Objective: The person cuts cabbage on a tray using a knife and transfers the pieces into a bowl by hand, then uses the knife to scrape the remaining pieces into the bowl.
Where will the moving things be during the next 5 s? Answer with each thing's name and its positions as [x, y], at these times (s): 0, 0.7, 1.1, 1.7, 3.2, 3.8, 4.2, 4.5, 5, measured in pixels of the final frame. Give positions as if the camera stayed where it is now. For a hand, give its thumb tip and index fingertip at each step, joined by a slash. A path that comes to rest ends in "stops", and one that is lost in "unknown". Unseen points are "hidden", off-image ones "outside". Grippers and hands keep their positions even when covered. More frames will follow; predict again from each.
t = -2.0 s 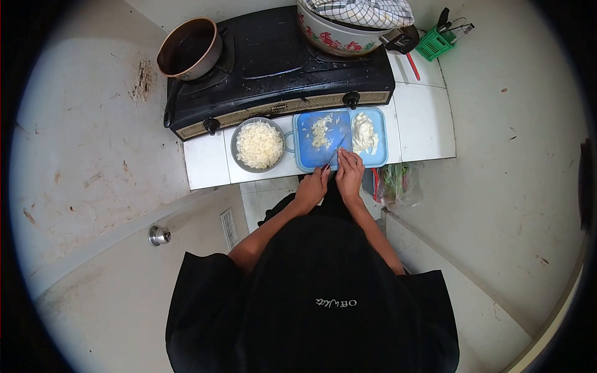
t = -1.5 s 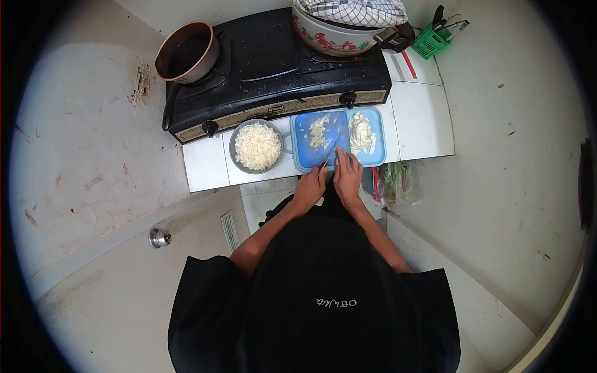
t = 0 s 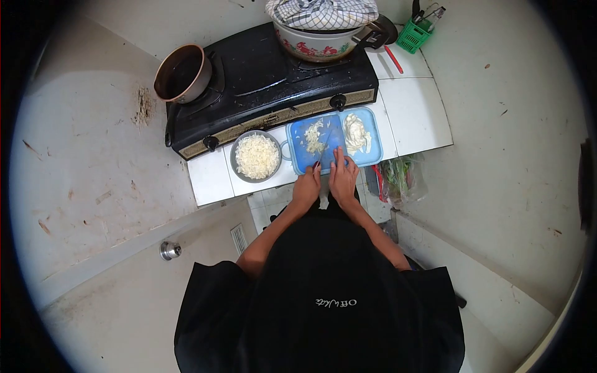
small kitchen knife: [324, 149] [316, 154] [315, 145] [316, 143] [314, 142] [317, 151] [317, 149] [316, 150] [319, 144]
bunch of cabbage strips: hidden hidden [367, 139] [368, 137] [332, 143] [326, 140] stops
left hand: [319, 169]/[312, 173] [310, 171]/[304, 173] [309, 163]/[303, 167] [308, 161]/[301, 167] [306, 161]/[300, 166] [312, 165]/[303, 170] [308, 167]/[298, 171] [307, 168]/[298, 173] [312, 162]/[304, 166]
right hand: [333, 163]/[341, 147] [337, 159]/[339, 148] [354, 155]/[362, 148] [361, 151]/[369, 142] [334, 149]/[333, 140] [333, 146]/[329, 140] stops

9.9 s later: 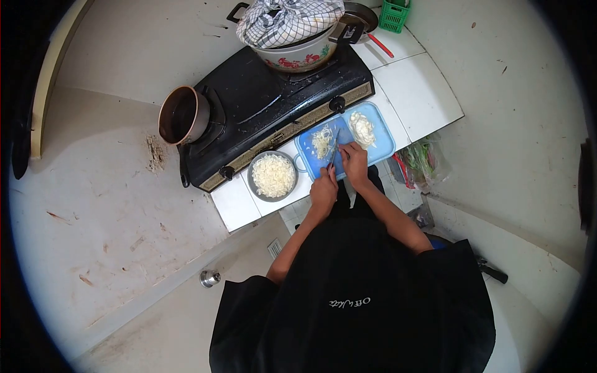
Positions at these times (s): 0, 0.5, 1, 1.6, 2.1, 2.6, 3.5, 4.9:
left hand: [332, 171]/[325, 175] [333, 177]/[328, 181] [331, 175]/[325, 180] [336, 178]/[330, 181] [332, 177]/[327, 182] [339, 178]/[333, 183] stops

